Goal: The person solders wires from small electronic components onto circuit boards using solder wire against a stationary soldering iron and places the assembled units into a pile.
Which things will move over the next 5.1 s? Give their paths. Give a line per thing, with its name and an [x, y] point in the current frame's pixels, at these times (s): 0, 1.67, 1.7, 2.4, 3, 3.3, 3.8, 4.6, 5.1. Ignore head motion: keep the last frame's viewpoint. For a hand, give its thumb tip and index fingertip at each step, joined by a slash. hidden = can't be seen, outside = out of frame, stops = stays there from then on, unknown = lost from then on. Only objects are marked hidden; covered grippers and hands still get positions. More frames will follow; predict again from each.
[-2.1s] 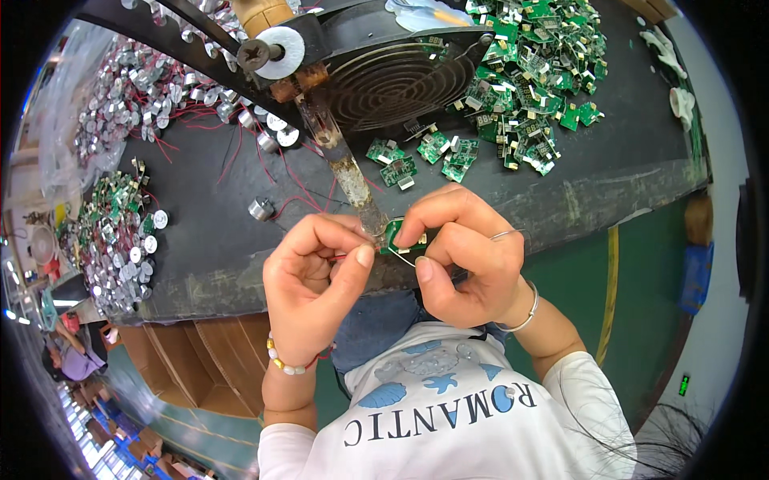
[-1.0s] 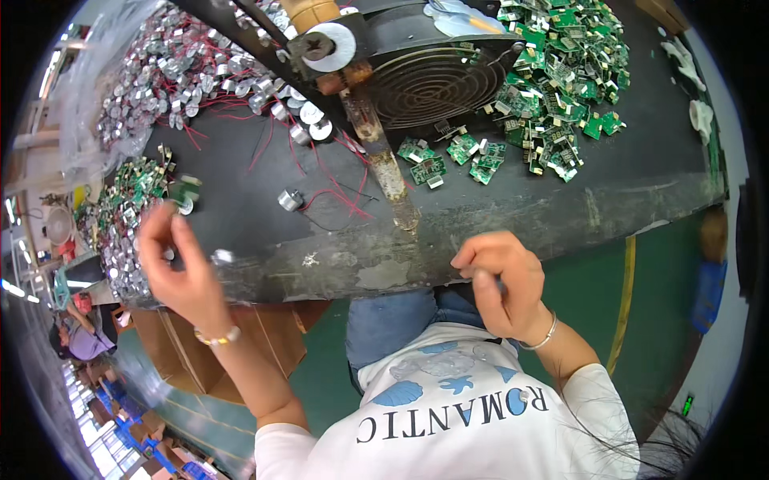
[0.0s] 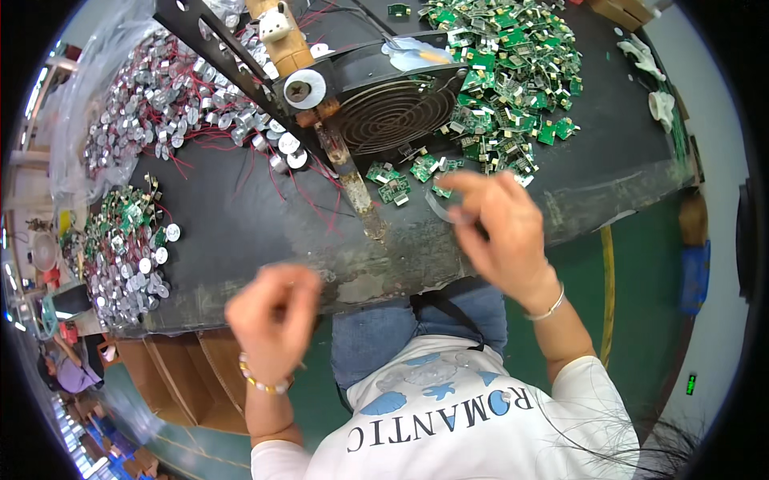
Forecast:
solder wire: [437, 209] [438, 286] [437, 288] [401, 263] [401, 266] [395, 259] [394, 273] [409, 313] [391, 337]
green circuit board: hidden [416, 260] [413, 262] [400, 241] [402, 249] [398, 247] [397, 256] hidden hidden
round silver component with wires: hidden hidden hidden hidden hidden hidden hidden [321, 236] [362, 330]
left hand: [312, 282]/[311, 281] [376, 286]/[369, 281] [377, 286]/[370, 281] [380, 264]/[368, 256] [382, 270]/[371, 261] [378, 261]/[366, 257] [378, 266]/[365, 267] [338, 243]/[312, 246] [392, 355]/[382, 324]
right hand: [455, 222]/[456, 215] [422, 275]/[454, 281] [419, 277]/[451, 283] [416, 271]/[427, 271] [414, 272]/[427, 274] [408, 271]/[420, 271] [411, 280]/[426, 280] [429, 316]/[431, 311] [397, 318]/[419, 316]

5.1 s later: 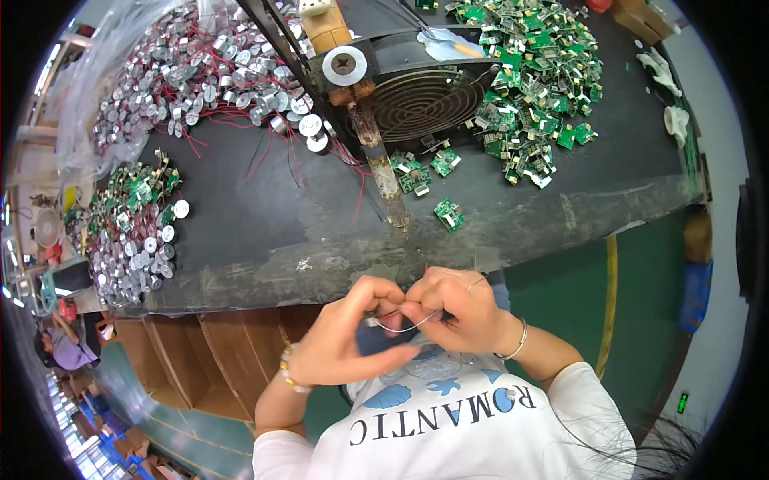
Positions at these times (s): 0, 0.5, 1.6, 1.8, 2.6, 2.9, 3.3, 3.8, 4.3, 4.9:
solder wire: [402, 329] [493, 215] [419, 253] [422, 266] [415, 264] [421, 265] [422, 252] [447, 247] [422, 282] [412, 324]
green circuit board: [449, 215] hidden [421, 226] [420, 233] [417, 241] [417, 238] [422, 223] [353, 239] hidden hidden
round silver component with wires: [374, 320] [295, 257] hidden hidden hidden hidden hidden hidden hidden hidden
left hand: [402, 346]/[394, 315] [364, 263]/[365, 258] [393, 250]/[385, 246] [395, 258]/[387, 251] [392, 254]/[382, 253] [392, 252]/[382, 250] [389, 242]/[376, 240] [319, 246]/[313, 253] [327, 159]/[322, 127] [375, 307]/[366, 294]
right hand: [409, 310]/[432, 309] [490, 229]/[496, 220] [432, 256]/[446, 257] [436, 262]/[451, 263] [428, 262]/[443, 265] [436, 260]/[447, 261] [443, 246]/[451, 251] [461, 253]/[461, 249] [451, 277]/[453, 278] [433, 305]/[441, 305]

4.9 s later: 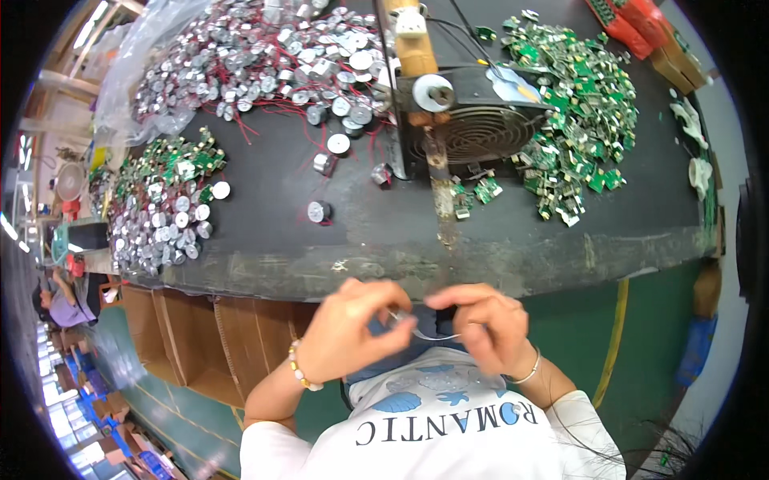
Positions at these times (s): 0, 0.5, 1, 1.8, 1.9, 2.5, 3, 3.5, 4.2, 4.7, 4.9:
solder wire: [435, 337] [467, 300] [493, 266] [451, 305] [455, 301] [456, 270] [458, 281] [452, 264] [490, 274] [434, 323] [429, 308]
round silver component with wires: [390, 317] [358, 290] [327, 264] hidden hidden hidden hidden hidden hidden hidden hidden
green circuit board: [463, 204] [463, 204] [489, 235] [460, 272] [461, 269] [465, 248] [458, 250] [460, 253] [411, 263] hidden hidden
round silver component with wires: [318, 212] [318, 212] [318, 212] [318, 212] [318, 212] [318, 212] [318, 212] [318, 212] [318, 212] [354, 226] [407, 295]
left hand: [401, 317]/[395, 304] [398, 332]/[398, 319] [384, 281]/[380, 276] [425, 286]/[422, 278] [430, 280]/[427, 272] [429, 264]/[422, 258] [430, 269]/[423, 261] [433, 269]/[425, 261] [372, 263]/[364, 258] [365, 242]/[360, 222] [413, 303]/[403, 290]
right hand: [458, 323]/[464, 323] [444, 298]/[467, 303] [485, 257]/[503, 263] [472, 302]/[481, 305] [472, 294]/[483, 303] [473, 271]/[483, 278] [465, 275]/[484, 283] [463, 269]/[477, 276] [498, 282]/[501, 277] [449, 323]/[473, 321] [434, 307]/[455, 308]

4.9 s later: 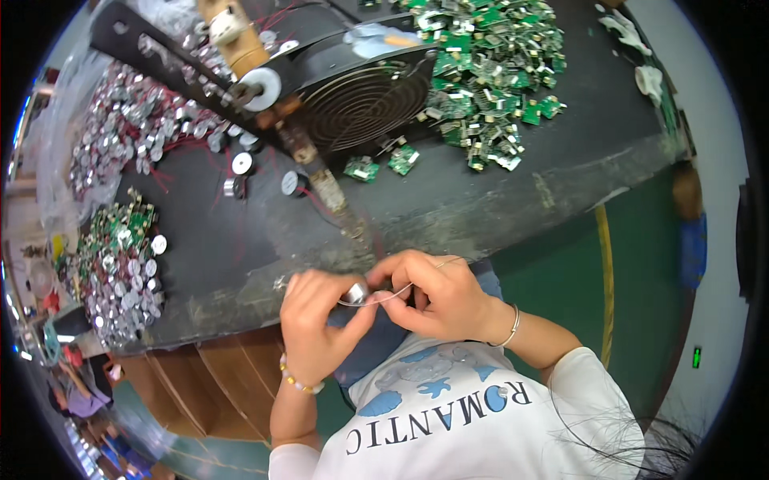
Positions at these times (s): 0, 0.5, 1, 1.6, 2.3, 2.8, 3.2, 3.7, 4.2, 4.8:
solder wire: [382, 300] [397, 328] hidden hidden hidden hidden [399, 274] [398, 275] [394, 262] [387, 259]
round silver component with wires: [354, 293] [318, 327] [289, 310] [261, 290] [264, 287] hidden hidden hidden hidden hidden
green circuit board: hidden hidden hidden [420, 226] [417, 230] [420, 250] [394, 253] [389, 251] [389, 243] [386, 239]
left hand: [367, 298]/[351, 288] [336, 334]/[332, 320] [226, 266]/[223, 260] [315, 263]/[312, 263] [329, 268]/[326, 268] [322, 231]/[325, 227] [361, 271]/[358, 267] [363, 269]/[358, 262] [363, 260]/[356, 253] [359, 258]/[350, 251]
right hand: [387, 297]/[409, 293] [403, 313]/[429, 310] [514, 176]/[530, 165] [449, 235]/[461, 236] [435, 246]/[446, 246] [426, 269]/[458, 269] [418, 277]/[441, 282] [417, 273]/[443, 283] [413, 260]/[434, 271] [407, 256]/[429, 266]

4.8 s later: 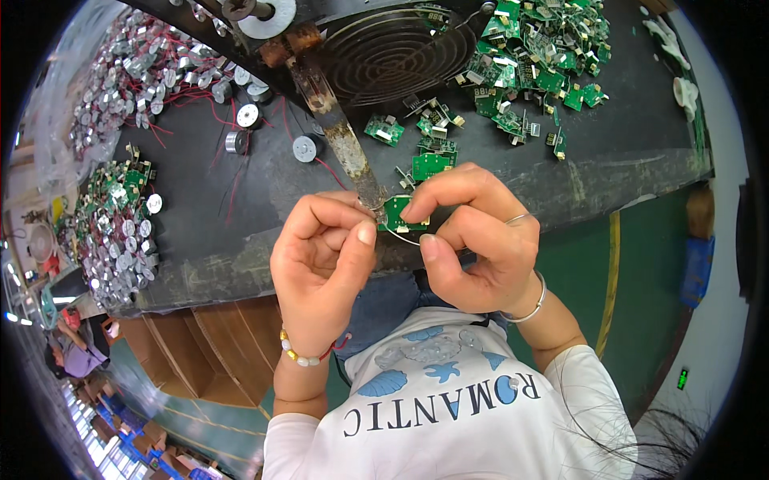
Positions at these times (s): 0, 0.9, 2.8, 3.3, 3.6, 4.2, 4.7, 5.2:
solder wire: [402, 238] [402, 233] [390, 291] [410, 204] [443, 230] [407, 250] [407, 231] [410, 229]
round silver component with wires: [305, 148] [305, 148] [318, 297] [283, 272] [266, 259] hidden hidden hidden
green circuit board: [406, 180] [406, 180] [406, 180] [408, 191] [444, 211] [394, 229] [403, 209] [401, 220]
left hand: [370, 233]/[360, 225] [369, 232]/[360, 227] [339, 300]/[311, 276] [285, 227]/[283, 234] [340, 257]/[336, 253] [371, 244]/[364, 236] [367, 229]/[357, 224] [380, 242]/[370, 237]
right hand: [426, 236]/[450, 251] [422, 237]/[446, 247] [405, 293]/[431, 290] [432, 211]/[432, 205] [454, 235]/[477, 249] [423, 255]/[443, 262] [421, 234]/[435, 240] [422, 240]/[441, 245]

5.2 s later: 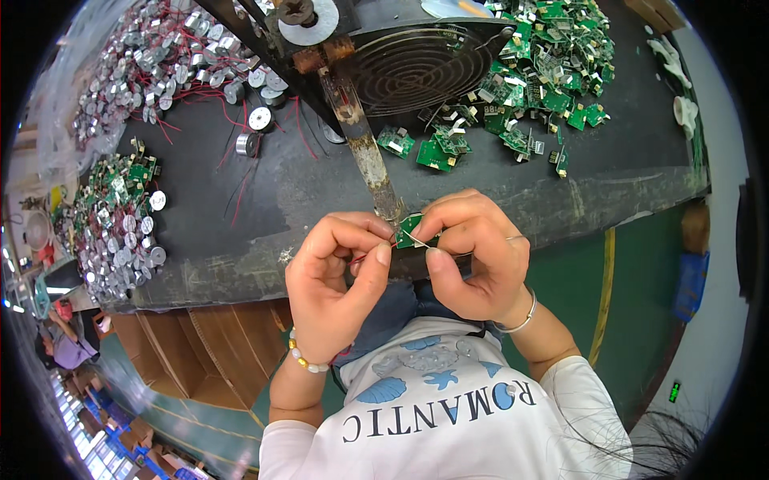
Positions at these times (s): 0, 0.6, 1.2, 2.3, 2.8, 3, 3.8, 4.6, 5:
solder wire: [417, 240] [413, 247] [412, 248] [468, 237] [418, 290] [421, 309] [485, 204] [459, 283] [432, 272]
round silver component with wires: [248, 144] [248, 144] [248, 144] [248, 144] [353, 265] [367, 318] [252, 259] [278, 257] hidden
green circuit board: hidden hidden hidden [452, 140] [452, 140] [452, 140] [497, 193] [453, 246] [412, 247]
left hand: [386, 251]/[377, 246] [383, 254]/[373, 248] [383, 254]/[373, 249] [123, 205]/[103, 195] [358, 273]/[348, 257] [378, 331]/[376, 311] [320, 254]/[315, 253] [350, 257]/[350, 252] [370, 264]/[370, 257]
right hand: [427, 251]/[446, 256] [424, 256]/[442, 261] [424, 259]/[443, 264] [485, 256]/[489, 252] [445, 295]/[447, 294] [404, 321]/[422, 312] [499, 203]/[511, 213] [450, 264]/[478, 272] [420, 268]/[455, 270]

